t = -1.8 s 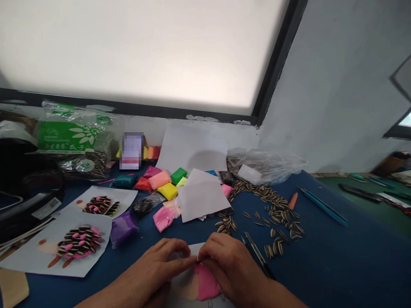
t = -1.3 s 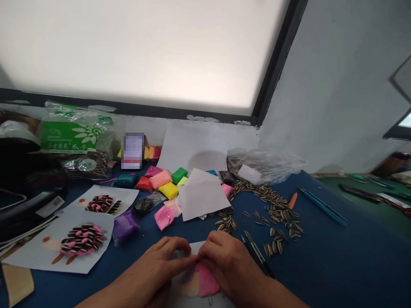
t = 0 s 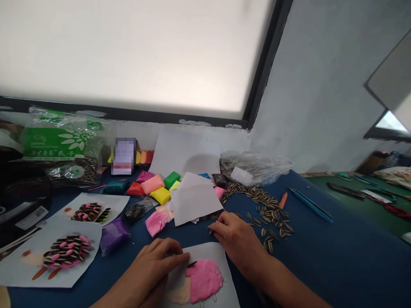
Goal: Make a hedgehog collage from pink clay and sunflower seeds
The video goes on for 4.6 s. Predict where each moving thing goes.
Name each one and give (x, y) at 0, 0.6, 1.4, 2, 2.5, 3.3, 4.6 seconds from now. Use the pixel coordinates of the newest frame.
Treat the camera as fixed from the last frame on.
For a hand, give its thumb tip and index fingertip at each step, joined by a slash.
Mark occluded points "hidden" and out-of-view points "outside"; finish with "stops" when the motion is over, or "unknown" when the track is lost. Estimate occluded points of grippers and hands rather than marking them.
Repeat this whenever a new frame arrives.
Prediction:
striped sunflower seed: hidden hidden (217, 224) (222, 235) (198, 269) (190, 268) (192, 266)
left hand: (164, 272)/(195, 260) (162, 273)/(195, 260) (159, 272)/(195, 261) (159, 274)/(195, 259) (154, 283)/(195, 264) (151, 286)/(192, 272) (146, 304)/(197, 273)
right hand: (218, 230)/(210, 233) (221, 225)/(215, 234) (223, 228)/(211, 223) (224, 240)/(220, 243) (202, 267)/(198, 275) (199, 261)/(196, 273) (200, 261)/(196, 271)

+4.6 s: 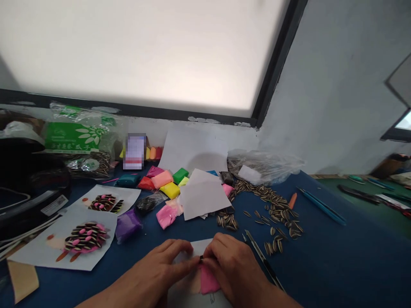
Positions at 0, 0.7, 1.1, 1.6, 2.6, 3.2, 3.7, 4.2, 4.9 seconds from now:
striped sunflower seed: hidden hidden hidden (230, 226) (203, 264) stops
left hand: (158, 293)/(208, 266) (159, 292)/(206, 266) (171, 276)/(201, 256) (170, 275)/(200, 259) (161, 279)/(200, 258) (156, 278)/(201, 266) (158, 279)/(201, 266) (159, 281)/(201, 270) unknown
right hand: (209, 255)/(206, 265) (222, 238)/(212, 243) (233, 225)/(230, 230) (235, 228)/(231, 232) (212, 258)/(205, 270) (213, 259)/(209, 274) (211, 263)/(208, 273) (213, 263)/(209, 275) (238, 223)/(226, 223)

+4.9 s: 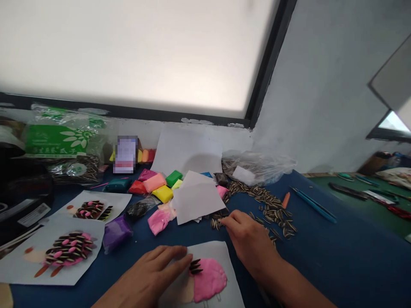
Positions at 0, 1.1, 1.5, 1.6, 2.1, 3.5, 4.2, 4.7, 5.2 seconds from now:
striped sunflower seed: hidden (220, 234) (216, 257) (217, 256) (206, 276) (200, 273) (198, 275) stops
right hand: (232, 225)/(220, 225) (224, 232)/(219, 240) (214, 256)/(202, 261) (212, 258)/(206, 260) (198, 267)/(212, 268) (211, 268)/(205, 283) (208, 270)/(205, 285) stops

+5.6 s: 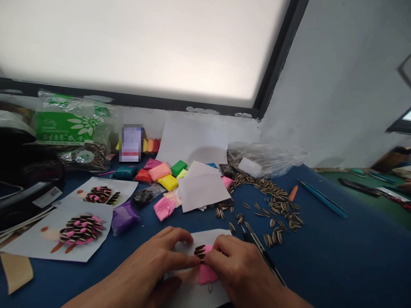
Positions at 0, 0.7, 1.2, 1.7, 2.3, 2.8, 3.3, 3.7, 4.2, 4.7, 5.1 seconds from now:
striped sunflower seed: hidden hidden (232, 222) (225, 232) (231, 220) (226, 216) (218, 230) (209, 242) (209, 244) (207, 246) (206, 247)
left hand: (166, 279)/(204, 271) (173, 258)/(198, 243) (178, 284)/(201, 242) (183, 288)/(207, 239) (193, 293)/(207, 245) (186, 291)/(208, 240) (195, 294)/(208, 241) (184, 277)/(209, 239) (185, 280)/(210, 242) (183, 282)/(209, 244) (189, 284)/(210, 243)
right hand: (212, 259)/(211, 271) (236, 227)/(231, 230) (239, 225)/(231, 230) (232, 231)/(227, 238) (235, 221)/(228, 223) (230, 218)/(224, 221) (224, 229)/(217, 232) (216, 242)/(206, 245) (216, 243)/(205, 248) (212, 243)/(202, 248) (211, 244)/(203, 251)

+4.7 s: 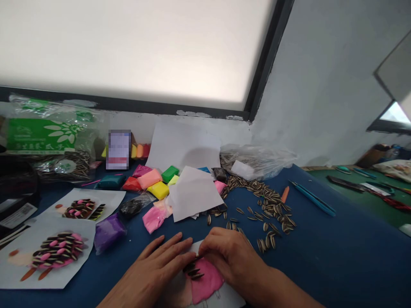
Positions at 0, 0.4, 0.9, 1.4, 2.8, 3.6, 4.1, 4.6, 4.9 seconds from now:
striped sunflower seed: hidden hidden hidden hidden (225, 215) (214, 225) (206, 263) (206, 260) (203, 261)
left hand: (174, 299)/(200, 256) (180, 301)/(201, 254) (181, 305)/(201, 255) (181, 302)/(201, 253) outside/(200, 249) outside/(200, 250) (185, 304)/(202, 242) (188, 303)/(203, 245) (186, 301)/(204, 245)
right hand: (205, 253)/(195, 259) (203, 254)/(196, 262) (205, 254)/(197, 261) (219, 224)/(207, 223) (226, 214)/(218, 212) (221, 222)/(218, 229) (215, 256)/(211, 264) stops

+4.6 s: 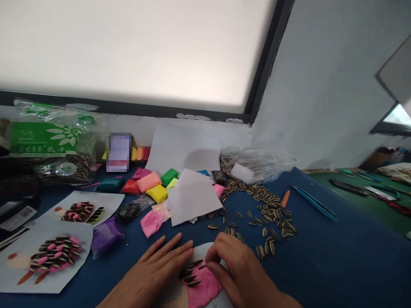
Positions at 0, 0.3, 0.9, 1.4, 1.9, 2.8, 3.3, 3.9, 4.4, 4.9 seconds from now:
striped sunflower seed: (202, 266) (200, 267) (196, 267) (197, 267) (197, 267) (195, 266) (194, 272) stops
striped sunflower seed: hidden hidden hidden hidden hidden hidden hidden (225, 229) (215, 249) (203, 269)
left hand: outside/(200, 251) outside/(201, 251) (171, 305)/(198, 252) outside/(201, 256) outside/(201, 253) outside/(201, 255) (175, 307)/(200, 253) outside/(198, 252) outside/(197, 255) (161, 260)/(165, 269)
right hand: (212, 261)/(210, 272) (210, 262)/(208, 274) (208, 260)/(205, 274) (208, 257)/(204, 271) (207, 257)/(203, 273) (210, 263)/(200, 274) (232, 224)/(221, 226) (229, 229)/(225, 234) (220, 246)/(215, 254) (211, 265)/(203, 276)

